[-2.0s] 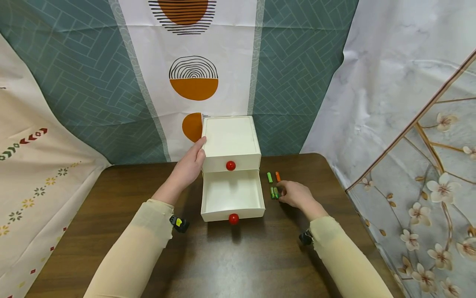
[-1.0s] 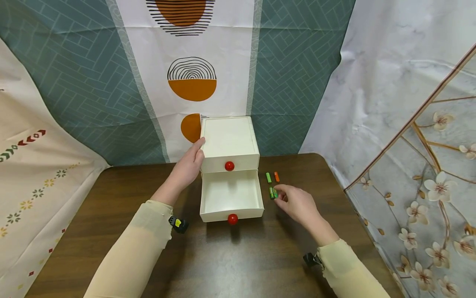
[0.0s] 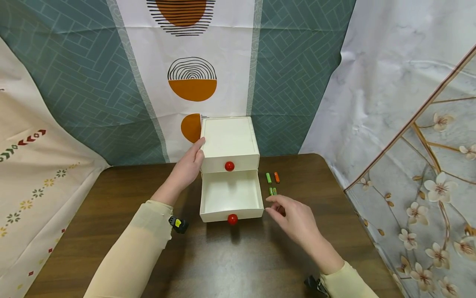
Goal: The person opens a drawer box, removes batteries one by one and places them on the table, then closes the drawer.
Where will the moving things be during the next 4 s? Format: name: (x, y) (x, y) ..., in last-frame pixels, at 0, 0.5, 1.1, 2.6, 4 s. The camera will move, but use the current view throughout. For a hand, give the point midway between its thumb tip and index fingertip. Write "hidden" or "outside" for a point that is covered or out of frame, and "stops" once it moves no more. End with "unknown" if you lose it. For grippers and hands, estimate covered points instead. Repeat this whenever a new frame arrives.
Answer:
white drawer with red knob: (232, 214) (232, 214) (232, 214) (232, 211) (230, 187)
right hand: (265, 207) (256, 216) (242, 223) (229, 219) (228, 194)

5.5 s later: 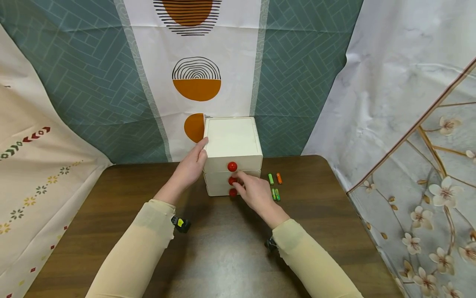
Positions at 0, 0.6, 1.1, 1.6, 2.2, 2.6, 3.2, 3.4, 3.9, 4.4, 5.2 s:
white drawer with red knob: (232, 190) (232, 190) (232, 190) (232, 190) (232, 191) (232, 190) (232, 191) (232, 191) (232, 192) (232, 196) (232, 208)
right hand: (231, 181) (232, 189) (230, 196) (229, 197) (229, 194) (229, 194) (229, 194) (229, 195) (229, 195) (228, 201) (228, 214)

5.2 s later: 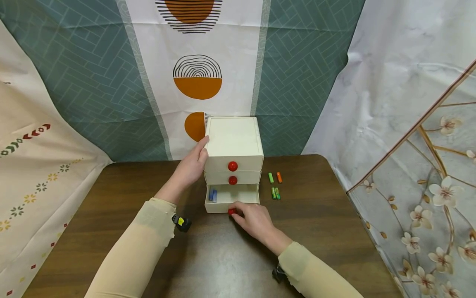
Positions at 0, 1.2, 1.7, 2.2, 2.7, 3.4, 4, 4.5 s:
white drawer with red knob: (232, 206) (232, 215) (232, 220) (232, 222) (232, 223) stops
right hand: (229, 213) (228, 223) (228, 228) (229, 230) (229, 230) (229, 234) (229, 234) (225, 220)

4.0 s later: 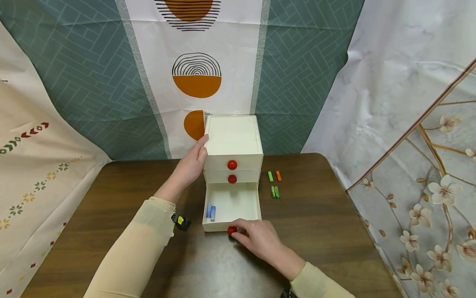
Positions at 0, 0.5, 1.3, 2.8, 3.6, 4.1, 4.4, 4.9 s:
right hand: (229, 232) (224, 219) (213, 208) (210, 214) (211, 216) stops

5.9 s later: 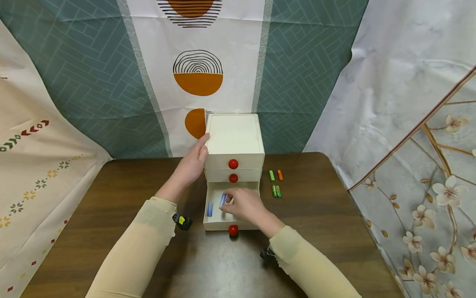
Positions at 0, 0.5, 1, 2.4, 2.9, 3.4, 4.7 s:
light blue battery: (222, 200) (234, 198) (249, 196) (277, 208) stops
right hand: (219, 205) (231, 202) (247, 199) (275, 211) stops

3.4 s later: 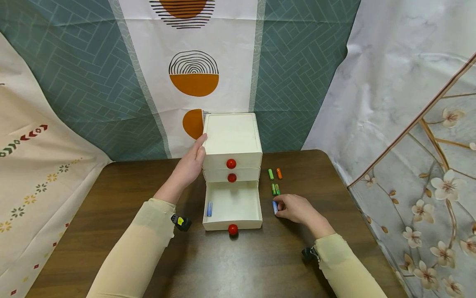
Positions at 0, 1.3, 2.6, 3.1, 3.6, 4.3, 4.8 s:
right hand: (274, 210) (274, 209) (244, 201) (229, 205) (219, 209) (214, 211) (212, 211)

